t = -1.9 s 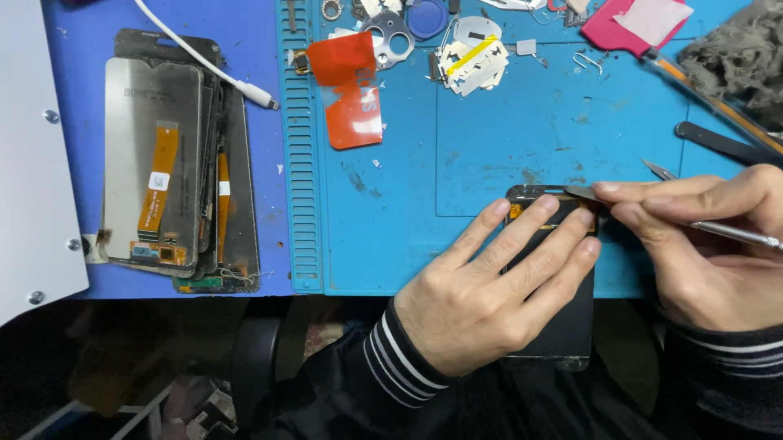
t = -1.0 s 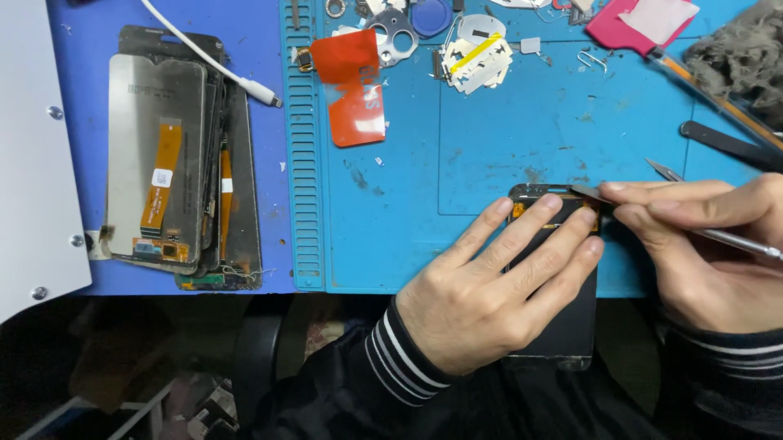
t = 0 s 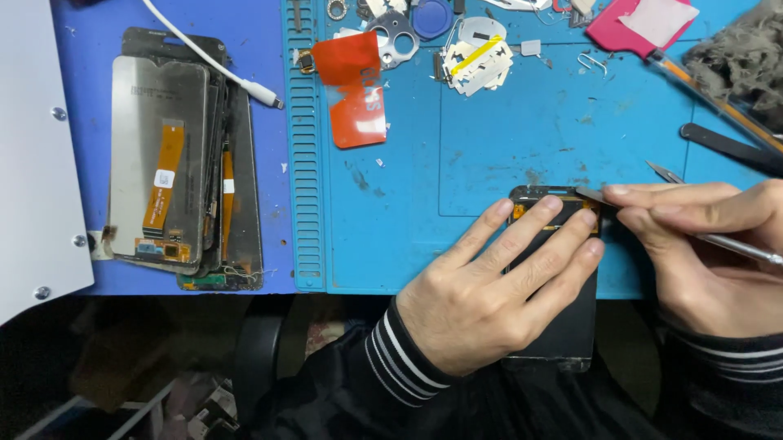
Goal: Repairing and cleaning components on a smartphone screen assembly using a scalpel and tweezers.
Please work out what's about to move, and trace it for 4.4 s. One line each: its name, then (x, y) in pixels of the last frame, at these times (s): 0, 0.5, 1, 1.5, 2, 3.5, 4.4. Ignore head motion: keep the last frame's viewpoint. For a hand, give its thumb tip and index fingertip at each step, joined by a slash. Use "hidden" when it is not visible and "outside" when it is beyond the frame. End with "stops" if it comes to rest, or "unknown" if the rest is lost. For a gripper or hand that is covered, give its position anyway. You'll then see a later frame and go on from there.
black smartphone screen assembly: (553, 279) (553, 278) (551, 277) (552, 279) (550, 280) (527, 211) (525, 212)
double-ended metal scraper tool: (708, 238) (708, 238) (702, 237) (707, 236) (734, 222) (782, 240) (717, 342)
left hand: (574, 275)/(598, 249) (572, 275)/(598, 248) (572, 275)/(593, 248) (575, 274)/(595, 249) (571, 274)/(596, 250) (504, 249)/(563, 191) (603, 247)/(610, 188)
right hand: (631, 189)/(653, 233) (631, 195)/(657, 232) (625, 196)/(656, 232) (625, 195)/(650, 229) (654, 183)/(685, 210) (703, 186)/(755, 203) (633, 303)/(650, 276)

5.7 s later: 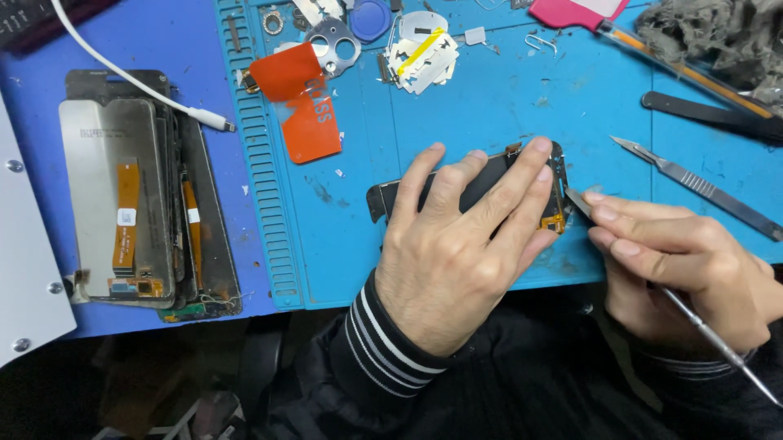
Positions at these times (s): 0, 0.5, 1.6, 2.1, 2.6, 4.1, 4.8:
double-ended metal scraper tool: (677, 299) (675, 285) (679, 307) (675, 309) (679, 298) (681, 294) (686, 286)
right hand: (604, 255)/(605, 238) (598, 227)/(602, 227) (603, 275)/(600, 240) (604, 286)/(597, 247) (602, 259)/(602, 236) (601, 240)/(615, 235) (599, 234)/(597, 223)

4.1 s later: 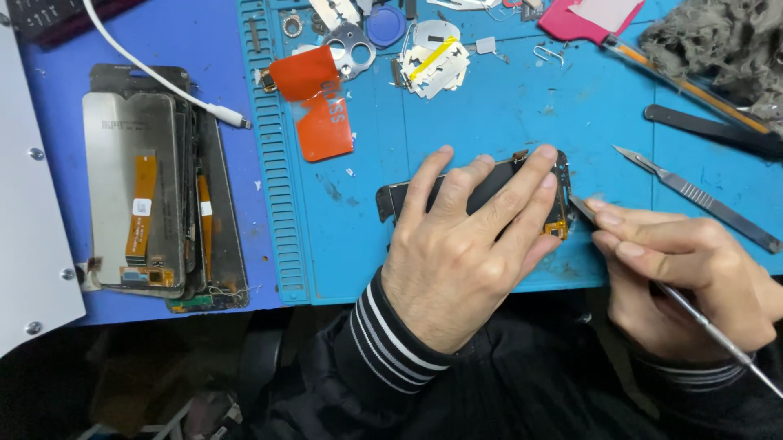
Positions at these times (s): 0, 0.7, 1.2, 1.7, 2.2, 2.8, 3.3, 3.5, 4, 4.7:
right hand: (602, 244)/(615, 239) (600, 239)/(598, 228) (602, 239)/(602, 223) (601, 241)/(598, 216) (587, 212)/(613, 235) (582, 218)/(601, 225) (587, 214)/(606, 231) (585, 211)/(609, 242) (599, 234)/(625, 233) (590, 215)/(617, 258)

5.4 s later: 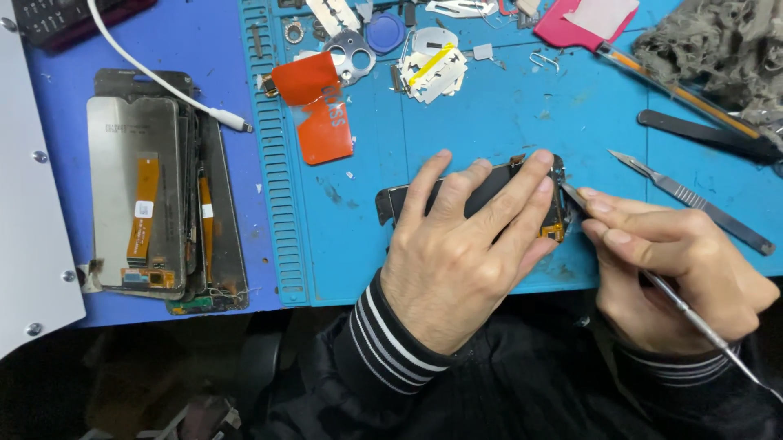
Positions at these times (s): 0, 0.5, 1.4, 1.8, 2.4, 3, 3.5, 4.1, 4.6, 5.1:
black smartphone screen assembly: (472, 208) (470, 207) (476, 217) (479, 217) (478, 219) stops
double-ended metal scraper tool: (673, 296) (681, 292) (680, 295) (679, 294) (683, 292) (683, 293) (684, 289) (687, 288) (686, 286) (674, 298)
left hand: (555, 229)/(545, 182) (554, 230)/(545, 180) (560, 246)/(551, 192) stops
right hand: (586, 213)/(611, 237) (602, 219)/(630, 248) (597, 239)/(612, 240) (599, 226)/(615, 241) (603, 229)/(630, 239) (598, 229)/(620, 240) (601, 230)/(611, 225) (604, 220)/(627, 245) (600, 218)/(622, 237) (584, 209)/(611, 238)

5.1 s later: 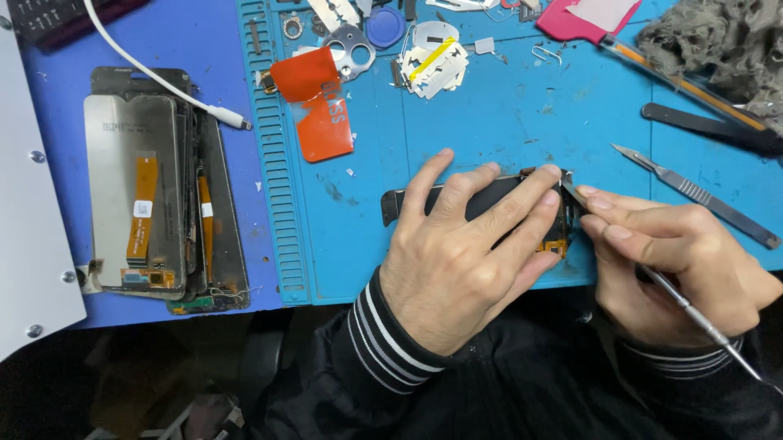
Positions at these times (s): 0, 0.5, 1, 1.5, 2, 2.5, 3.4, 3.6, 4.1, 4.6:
double-ended metal scraper tool: (675, 295) (674, 296) (670, 299) (670, 292) (671, 279) (666, 275) (663, 283) (663, 276) (683, 209) (702, 149)
left hand: (557, 246)/(553, 193) (557, 248)/(552, 195) (557, 247)/(553, 194) (563, 243)/(553, 198) (564, 240)/(552, 204) (564, 239)/(552, 202) (564, 238)/(551, 203) (564, 240)/(550, 205) stops
right hand: (585, 206)/(613, 234) (589, 220)/(610, 219) (584, 218)/(597, 234) (583, 206)/(602, 236) (589, 207)/(625, 241) (581, 205)/(616, 236) (586, 211)/(616, 236) (587, 202)/(616, 229) (651, 163)/(620, 151) (775, 142)/(741, 127)

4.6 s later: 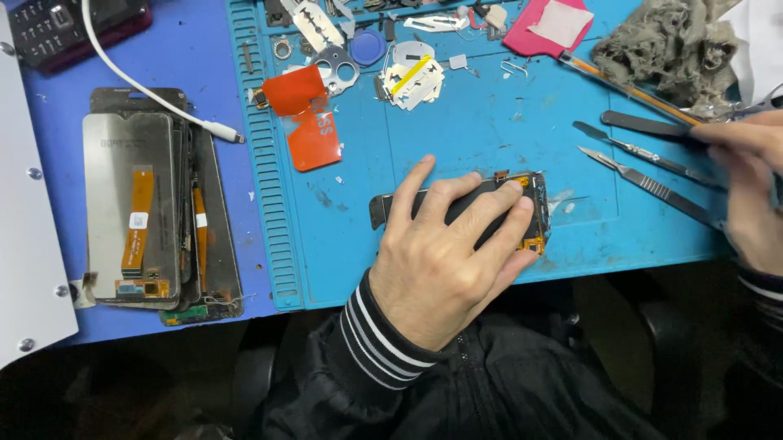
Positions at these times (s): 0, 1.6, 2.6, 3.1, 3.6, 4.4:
black tweezers: (673, 132) (711, 169) (640, 186) (628, 197) stops
left hand: (532, 250)/(525, 203) (533, 244)/(523, 200) (537, 226)/(517, 201) stops
right hand: (734, 139)/(703, 127) (666, 164)/(645, 167) (598, 174)/(627, 184) (575, 188)/(612, 195) (575, 191)/(609, 195) (570, 178)/(586, 190)

